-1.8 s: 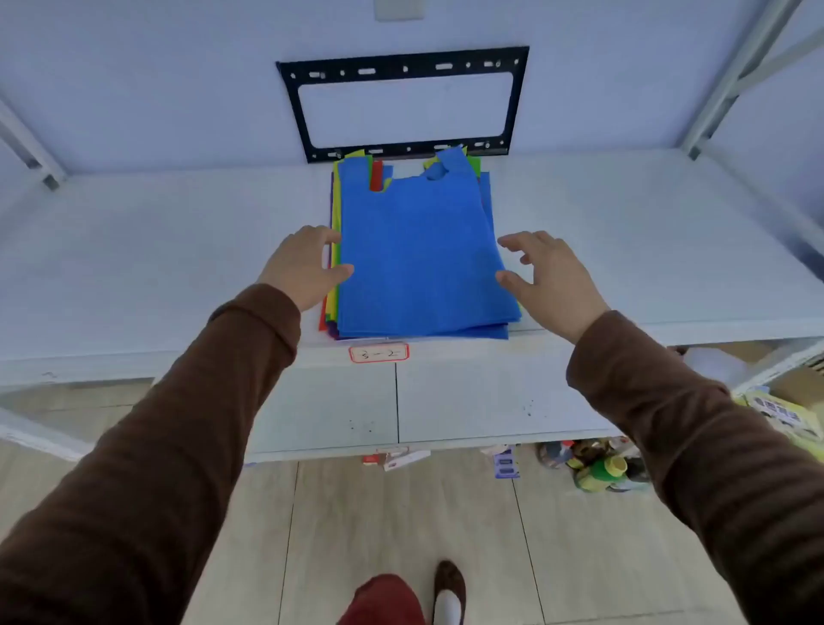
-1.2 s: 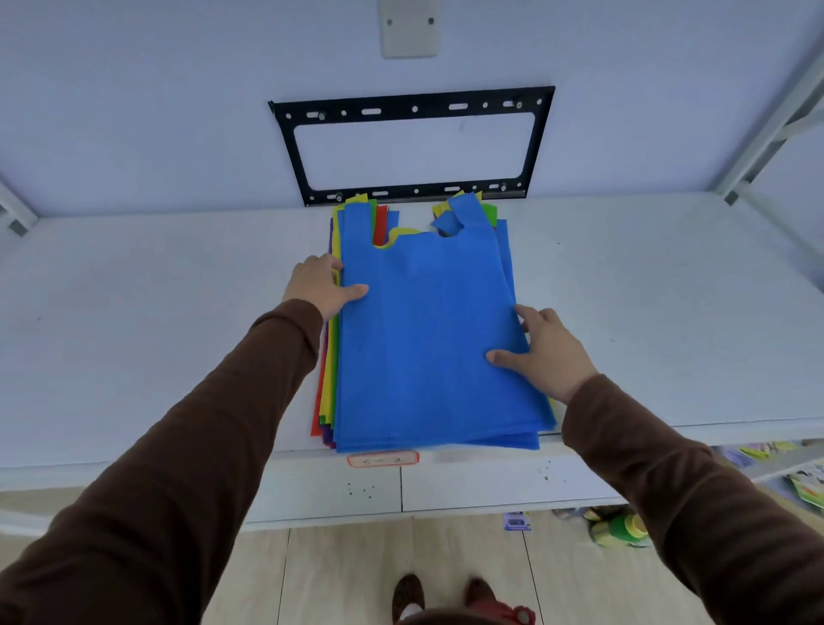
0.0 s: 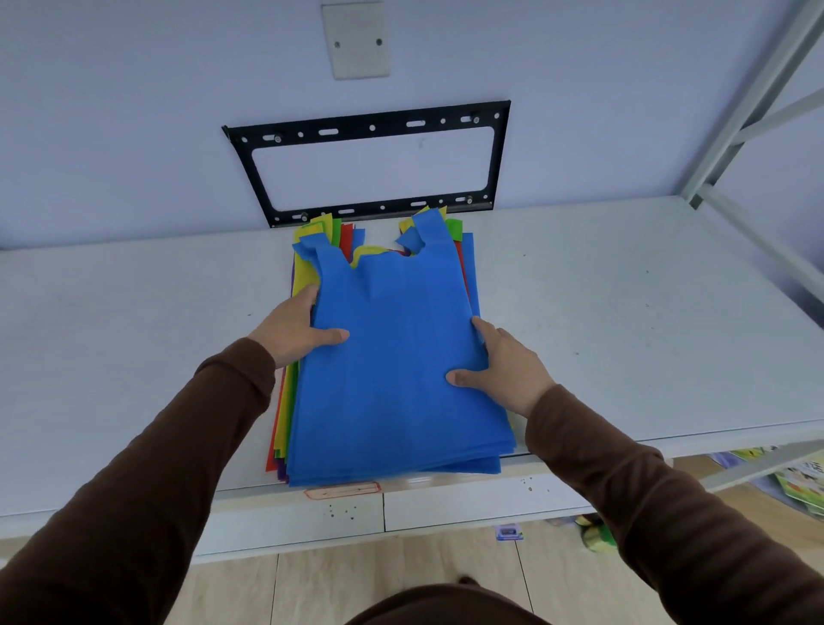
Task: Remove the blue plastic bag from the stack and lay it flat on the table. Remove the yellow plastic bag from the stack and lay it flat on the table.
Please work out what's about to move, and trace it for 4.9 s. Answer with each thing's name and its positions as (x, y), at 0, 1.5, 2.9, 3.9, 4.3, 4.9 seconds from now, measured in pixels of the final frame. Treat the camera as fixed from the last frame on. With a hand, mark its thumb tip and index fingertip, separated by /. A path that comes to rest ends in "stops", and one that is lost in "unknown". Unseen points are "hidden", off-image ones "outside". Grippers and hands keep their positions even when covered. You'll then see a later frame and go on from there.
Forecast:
blue plastic bag: (393, 361) (378, 327) (377, 328) (692, 256) (656, 314) (668, 295)
left hand: (348, 330)/(338, 296) (318, 329)/(315, 284) (325, 322)/(311, 280) (641, 252)/(614, 201) (624, 303)/(597, 265) (509, 319)/(500, 296)
right hand: (445, 370)/(475, 315) (428, 370)/(448, 304) (437, 369)/(453, 310) outside/(807, 259) (784, 340)/(769, 307) (655, 320)/(637, 299)

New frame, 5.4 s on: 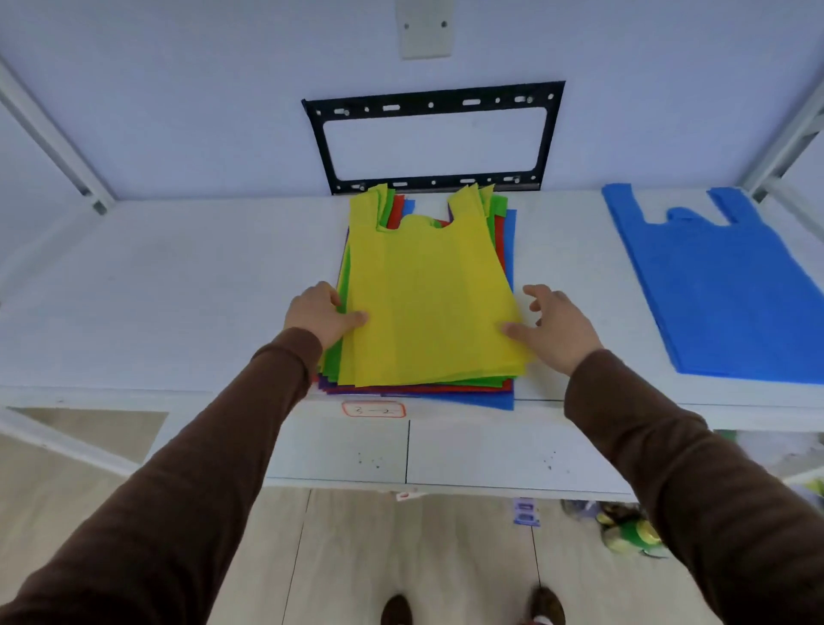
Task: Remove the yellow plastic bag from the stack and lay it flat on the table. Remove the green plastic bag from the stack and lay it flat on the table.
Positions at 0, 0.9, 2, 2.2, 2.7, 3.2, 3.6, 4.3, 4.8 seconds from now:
yellow plastic bag: (427, 299) (425, 300) (362, 250) (229, 203) (127, 298) (111, 284) stops
left hand: (365, 316)/(336, 308) (376, 322)/(353, 315) (311, 223)/(311, 174) (168, 167)/(162, 106) (68, 287)/(75, 248) (52, 272)/(59, 247) (142, 252)/(157, 235) (341, 306)/(328, 311) (362, 316)/(338, 310)
right hand: (502, 327)/(524, 292) (508, 337)/(516, 310) (403, 276)/(406, 231) (263, 242)/(276, 192) (135, 322)/(161, 280) (117, 313)/(141, 298) (214, 281)/(223, 278) (456, 317)/(459, 310) (472, 322)/(472, 318)

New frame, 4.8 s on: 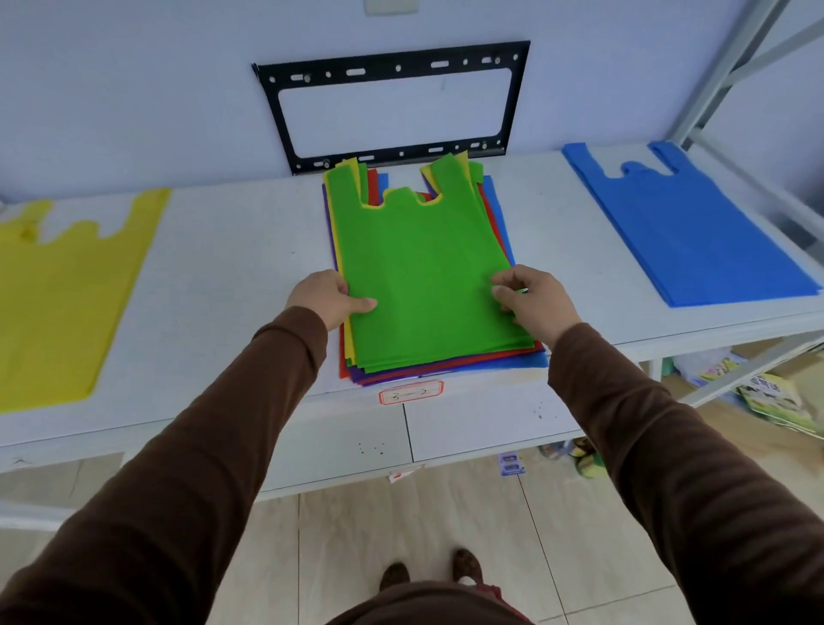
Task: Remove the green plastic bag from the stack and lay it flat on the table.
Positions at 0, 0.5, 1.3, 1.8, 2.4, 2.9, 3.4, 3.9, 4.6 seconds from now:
green plastic bag: (427, 273) (438, 269) (428, 274) (432, 274) (444, 273) (443, 264) (428, 284) (215, 251) (202, 290)
left hand: (375, 300)/(345, 298) (373, 247)/(382, 250) (371, 292)/(355, 276) (382, 309)/(349, 278) (405, 289)/(398, 285) (384, 308)/(391, 284) (369, 273)/(360, 226) (165, 249)/(158, 196) (158, 276)/(154, 234)
right hand: (493, 290)/(490, 286) (539, 259)/(532, 273) (494, 308)/(499, 274) (494, 307)/(500, 274) (493, 311)/(499, 278) (540, 244)/(510, 265) (493, 300)/(473, 259) (298, 306)/(292, 254) (293, 316)/(292, 277)

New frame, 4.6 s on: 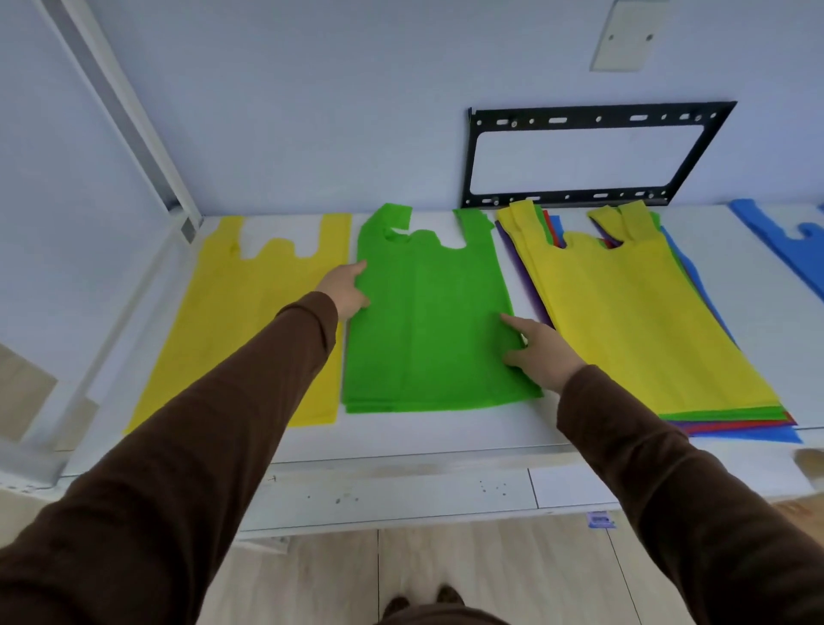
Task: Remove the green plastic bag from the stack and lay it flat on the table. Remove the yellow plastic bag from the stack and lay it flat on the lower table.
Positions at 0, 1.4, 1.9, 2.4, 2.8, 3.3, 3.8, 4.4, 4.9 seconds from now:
green plastic bag: (431, 322) (451, 316) stops
yellow plastic bag: (631, 322) (610, 325) (616, 323) (638, 286) (627, 326) (641, 306) (618, 547) outside (329, 468)
left hand: (366, 302)/(359, 260) (577, 317)/(535, 296) (586, 323)/(564, 308) (608, 296)/(617, 296) (595, 304)/(548, 258) (587, 289)/(576, 226) (553, 578)/(532, 496) outside/(318, 589) (273, 451)/(269, 434)
right hand: (511, 356)/(503, 315) (711, 351)/(707, 318) (710, 356)/(699, 322) (792, 291)/(755, 309) (729, 352)/(712, 298) (755, 333)/(740, 276) (758, 602)/(732, 510) outside/(468, 590) (370, 474)/(370, 442)

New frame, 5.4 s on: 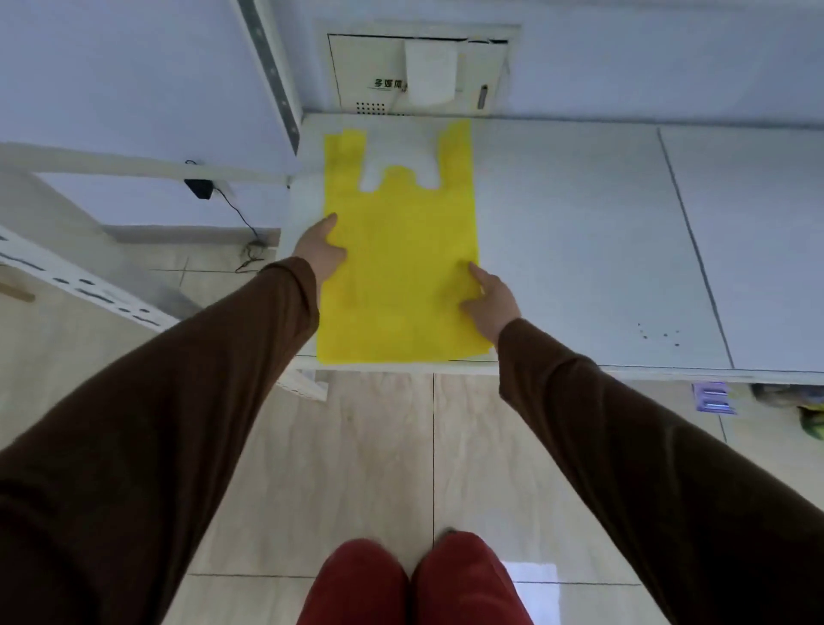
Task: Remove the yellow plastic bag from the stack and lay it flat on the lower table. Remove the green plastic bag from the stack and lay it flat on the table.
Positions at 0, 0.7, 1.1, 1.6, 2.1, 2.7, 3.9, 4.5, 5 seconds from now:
yellow plastic bag: (402, 264) (398, 320) stops
left hand: (341, 253)/(336, 212) (395, 281)/(404, 249) outside unknown
right hand: (468, 306)/(471, 263) (545, 306)/(535, 276) outside unknown

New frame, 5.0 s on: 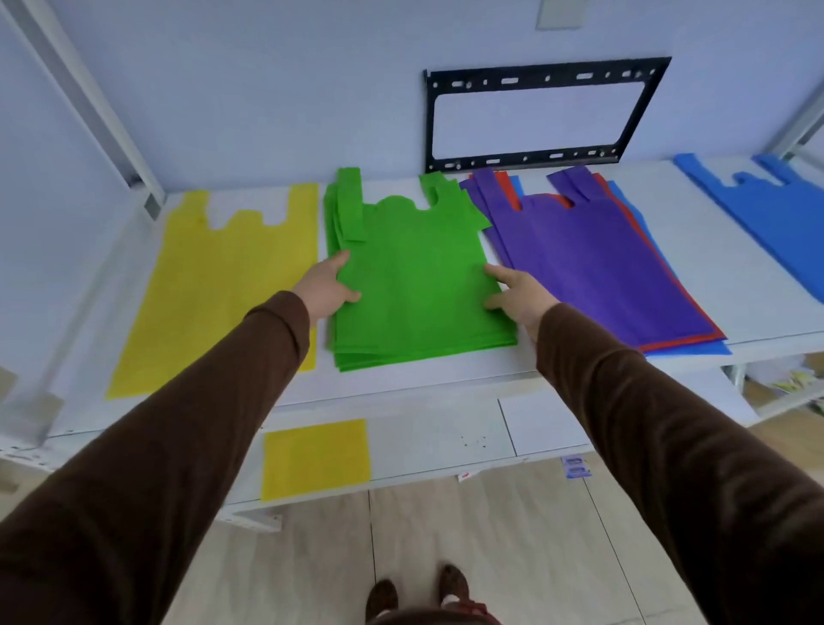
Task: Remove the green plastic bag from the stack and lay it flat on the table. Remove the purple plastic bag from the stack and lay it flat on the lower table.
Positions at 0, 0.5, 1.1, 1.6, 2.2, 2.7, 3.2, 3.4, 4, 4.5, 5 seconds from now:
green plastic bag: (415, 277) (412, 281) (411, 286) (408, 294) (395, 279) stops
purple plastic bag: (592, 264) (592, 264) (592, 264) (592, 264) (592, 264) (598, 274) (600, 265) (615, 240) (638, 304) (632, 290) (629, 280)
left hand: (359, 299)/(344, 255) (358, 309)/(339, 262) (359, 235)/(358, 231) (391, 196)/(384, 187) (557, 283)/(553, 267) (549, 303)/(542, 281) (551, 294)/(538, 274) (543, 259)/(515, 268) (560, 299)/(521, 247) (577, 264)/(530, 228) (580, 270)/(561, 240)
right hand: (488, 310)/(488, 274) (483, 308)/(483, 278) (466, 311)/(462, 292) (473, 310)/(466, 289) (675, 290)/(678, 272) (661, 299)/(668, 274) (669, 278)/(658, 264) (693, 244)/(680, 232) (721, 316)/(706, 297) (715, 291)/(704, 266) (700, 280)/(693, 262)

